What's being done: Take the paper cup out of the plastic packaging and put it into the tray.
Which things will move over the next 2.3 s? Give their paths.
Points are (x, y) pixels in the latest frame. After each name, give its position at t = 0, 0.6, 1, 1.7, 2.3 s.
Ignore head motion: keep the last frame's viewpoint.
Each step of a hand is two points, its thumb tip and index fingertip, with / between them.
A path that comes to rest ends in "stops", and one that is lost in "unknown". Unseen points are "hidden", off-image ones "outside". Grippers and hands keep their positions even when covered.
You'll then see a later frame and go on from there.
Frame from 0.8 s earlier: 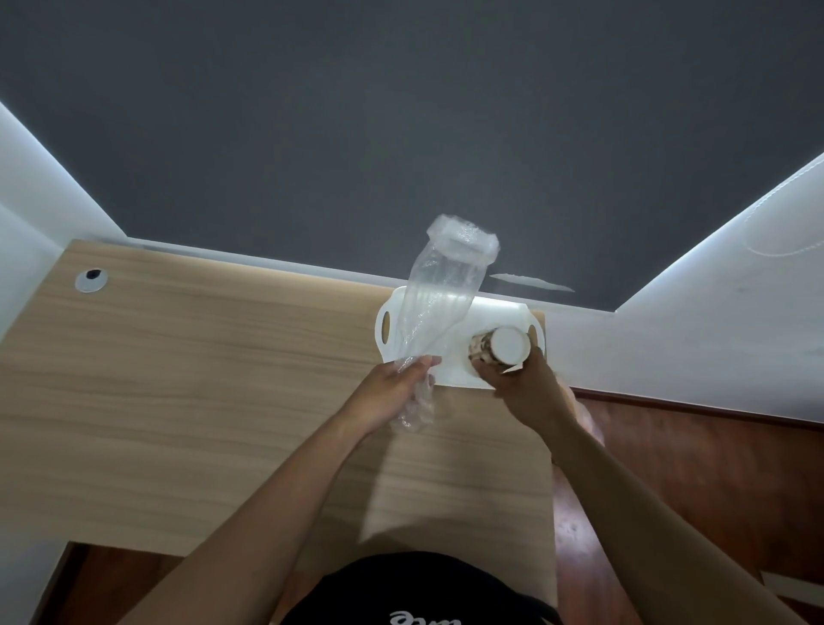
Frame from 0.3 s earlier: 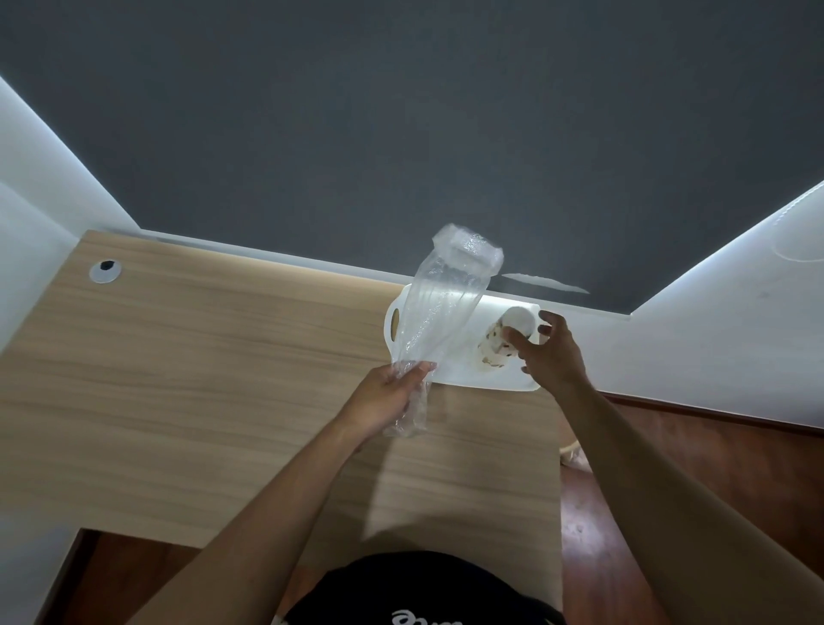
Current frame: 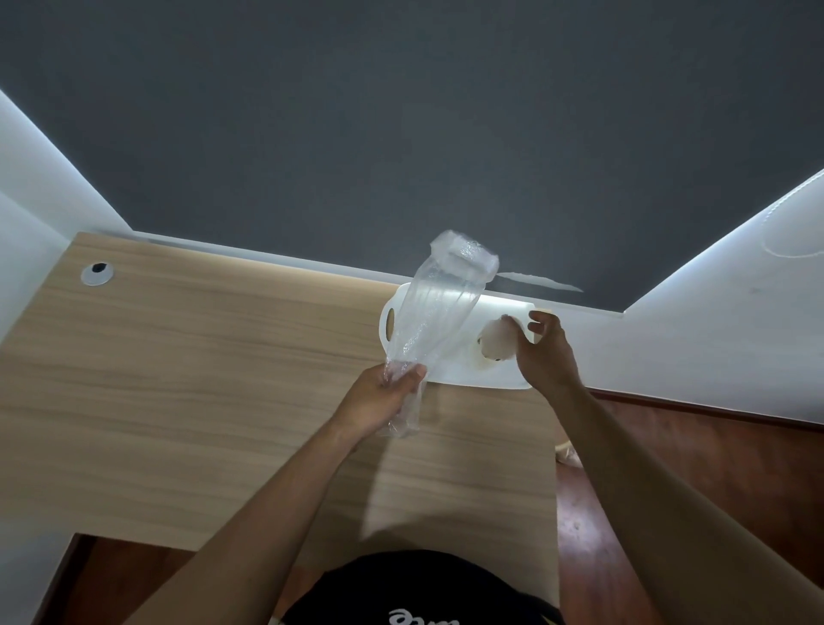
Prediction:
clear plastic packaging sleeve: (435, 320) (452, 350) (466, 370) (620, 428) (631, 429)
left hand: (422, 367)/(416, 392) (424, 391)/(388, 392) (450, 381)/(456, 386) (572, 434)/(572, 410) (613, 419)/(602, 405)
right hand: (503, 315)/(528, 315) (507, 325)/(508, 327) (460, 385)/(450, 392) (622, 443)/(607, 436) (662, 427)/(641, 431)

